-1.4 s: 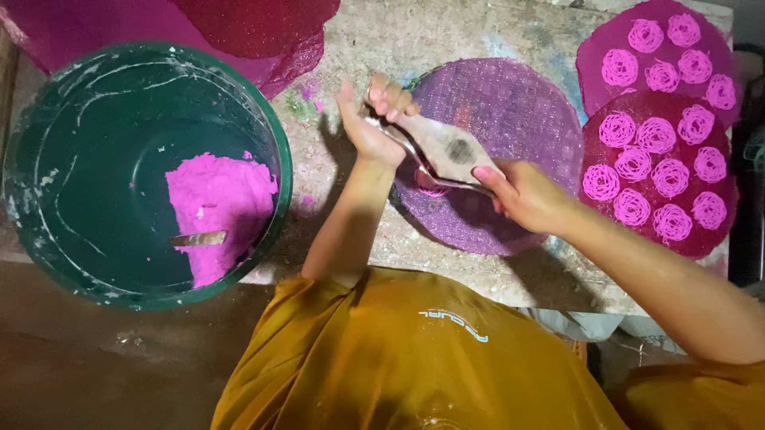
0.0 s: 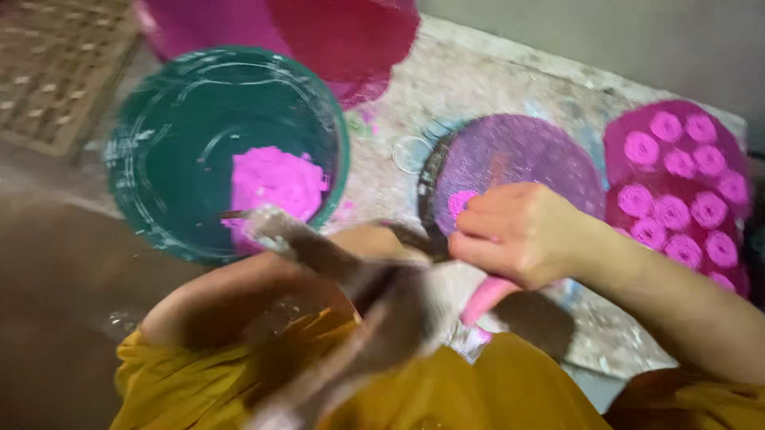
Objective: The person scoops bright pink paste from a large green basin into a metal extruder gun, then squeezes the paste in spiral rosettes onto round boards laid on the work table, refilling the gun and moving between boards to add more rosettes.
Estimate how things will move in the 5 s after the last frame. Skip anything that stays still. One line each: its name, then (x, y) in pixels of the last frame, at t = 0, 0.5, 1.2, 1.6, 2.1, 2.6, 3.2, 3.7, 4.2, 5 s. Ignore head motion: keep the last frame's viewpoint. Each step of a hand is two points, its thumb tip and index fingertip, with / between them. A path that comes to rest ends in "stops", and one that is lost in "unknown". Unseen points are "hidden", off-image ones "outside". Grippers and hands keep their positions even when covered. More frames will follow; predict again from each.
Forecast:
metal two-handled paste extruder: (400, 305) (244, 263) (179, 141) (169, 144) (140, 176) (147, 184) (159, 179) (222, 173) (206, 163) (155, 145)
flat metal spatula knife: (239, 215) (239, 215) (239, 215) (239, 215) (239, 215) (276, 187) (307, 211) hidden hidden (218, 120)
left hand: (405, 294)/(418, 281) (217, 259)/(232, 244) (201, 163)/(180, 140) (189, 147)/(149, 116) (166, 171)/(118, 150) (168, 178)/(112, 158) (177, 172)/(128, 149) (236, 197)/(223, 155) (223, 184)/(204, 147) (175, 151)/(155, 131)
right hand: (468, 314)/(474, 250) (334, 263)/(341, 249) (211, 133)/(189, 90) (210, 137)/(198, 127) (238, 177)/(226, 166) (294, 187)/(271, 181) (326, 214)/(307, 206) (248, 186)/(236, 178) (228, 176)/(213, 165) (251, 138)/(235, 123)

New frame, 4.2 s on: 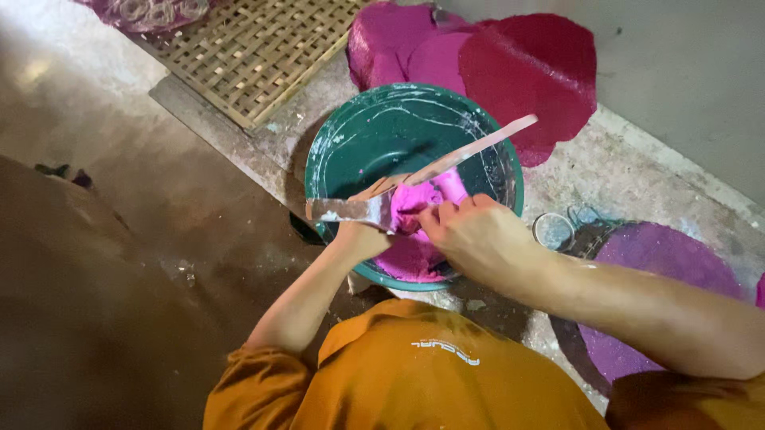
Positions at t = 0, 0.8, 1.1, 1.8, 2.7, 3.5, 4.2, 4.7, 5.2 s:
metal two-handled paste extruder: (406, 201) (361, 167) (359, 150) (308, 121) (548, 338) outside (690, 371) (661, 339) (670, 330)
flat metal spatula knife: hidden (458, 179) (408, 216) (402, 213) (420, 270) stops
left hand: (412, 222)/(412, 187) (373, 177)/(368, 156) (366, 163)/(343, 126) (335, 158)/(330, 146) (531, 361)/(548, 340) (564, 283)/(549, 266) (650, 262)/(679, 267) (608, 237)/(624, 247) (613, 230)/(629, 241)
right hand: (449, 229)/(441, 216) (479, 203)/(471, 186) (424, 228)/(410, 197) (417, 220)/(404, 190) (572, 388)/(633, 328) outside (721, 418)/(653, 418) (688, 385)/(656, 418) (689, 373)/(671, 405)

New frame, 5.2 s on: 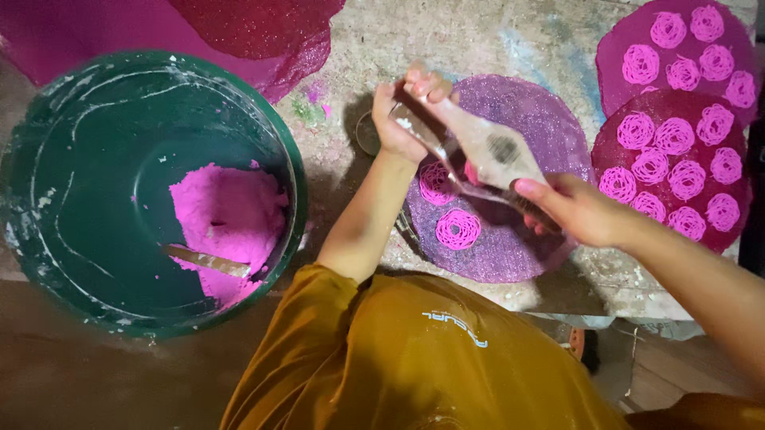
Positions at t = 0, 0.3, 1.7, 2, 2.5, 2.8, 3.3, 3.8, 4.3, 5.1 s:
metal two-handled paste extruder: (490, 155) (488, 142) (494, 110) (478, 106) (486, 93) (506, 75) (540, 110) (536, 93) (543, 80) (571, 87)
left hand: (388, 80)/(409, 83) (400, 64)/(437, 71) (388, 26)/(408, 44) (372, 13)/(397, 32) (407, 28)/(448, 39) (417, 74)/(429, 67) outside/(484, 19) (445, 1)/(465, 33) outside/(472, 16) (464, 72)/(473, 47)
right hand: (523, 184)/(527, 215) (515, 171)/(513, 199) (528, 129)/(533, 164) (512, 127)/(516, 166) (523, 114)/(525, 143) (534, 105)/(526, 130) (577, 132)/(556, 173) (567, 115)/(569, 142) (575, 104)/(580, 128) (601, 119)/(578, 151)

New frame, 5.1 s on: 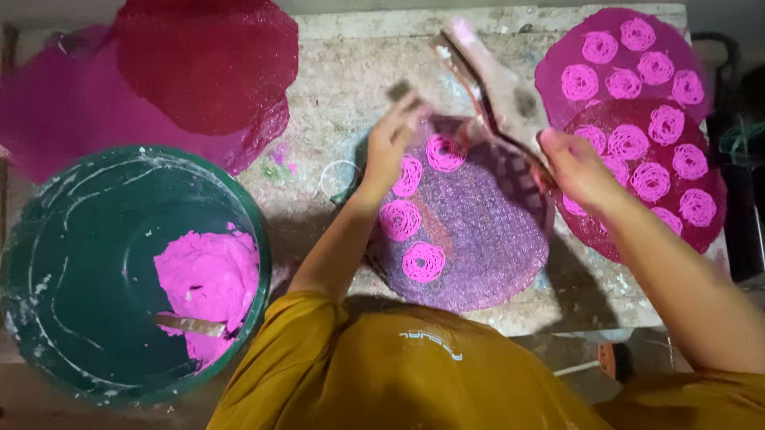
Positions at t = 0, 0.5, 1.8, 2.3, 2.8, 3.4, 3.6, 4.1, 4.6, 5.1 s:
metal two-handled paste extruder: (508, 110) (449, 163) (483, 131) (359, 276) (232, 419) (115, 281) (102, 287) (86, 318) (77, 318) (124, 290)
flat metal spatula knife: (191, 324) (191, 324) (191, 324) (191, 324) (191, 324) (191, 324) (191, 324) (185, 305) (180, 285) (120, 279)
left hand: (405, 112)/(413, 89) (356, 103)/(377, 127) (424, 129)/(435, 124) (410, 289)/(436, 276) (202, 412)/(224, 388) (150, 321)/(151, 305) (131, 293)/(128, 292) (113, 304)/(71, 300) (97, 303)/(53, 297) (148, 293)/(86, 271)
right hand: (540, 134)/(530, 165) (482, 180)/(493, 191) (517, 150)/(525, 170) (439, 323)/(465, 259) outside/(349, 383) (61, 145)/(21, 142) (177, 239)/(139, 222) (223, 267)/(221, 260) (237, 278)/(221, 278) (191, 251)/(206, 240)

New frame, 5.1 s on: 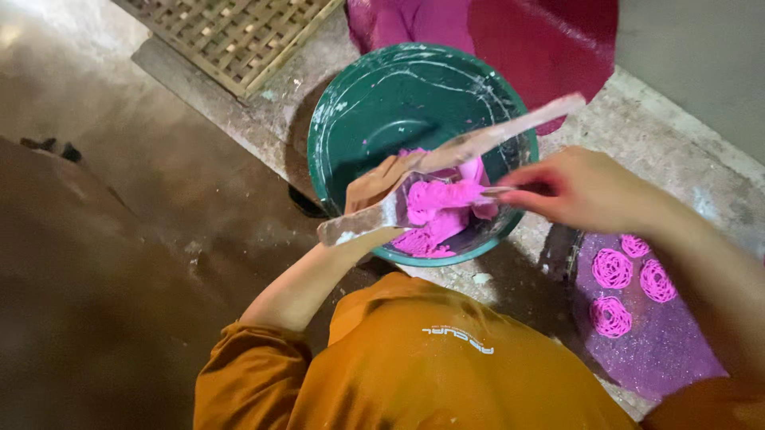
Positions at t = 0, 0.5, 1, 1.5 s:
metal two-handled paste extruder: (421, 191) (382, 153) (395, 128) (415, 153)
flat metal spatula knife: (484, 192) (471, 172) (458, 151) (461, 168)
left hand: (423, 205)/(422, 161) (400, 173)/(392, 140) (409, 150)/(392, 126) (400, 149)/(397, 107)
right hand: (510, 206)/(504, 204) (518, 197)/(503, 184) (474, 185)/(462, 154) (477, 181)/(468, 170)

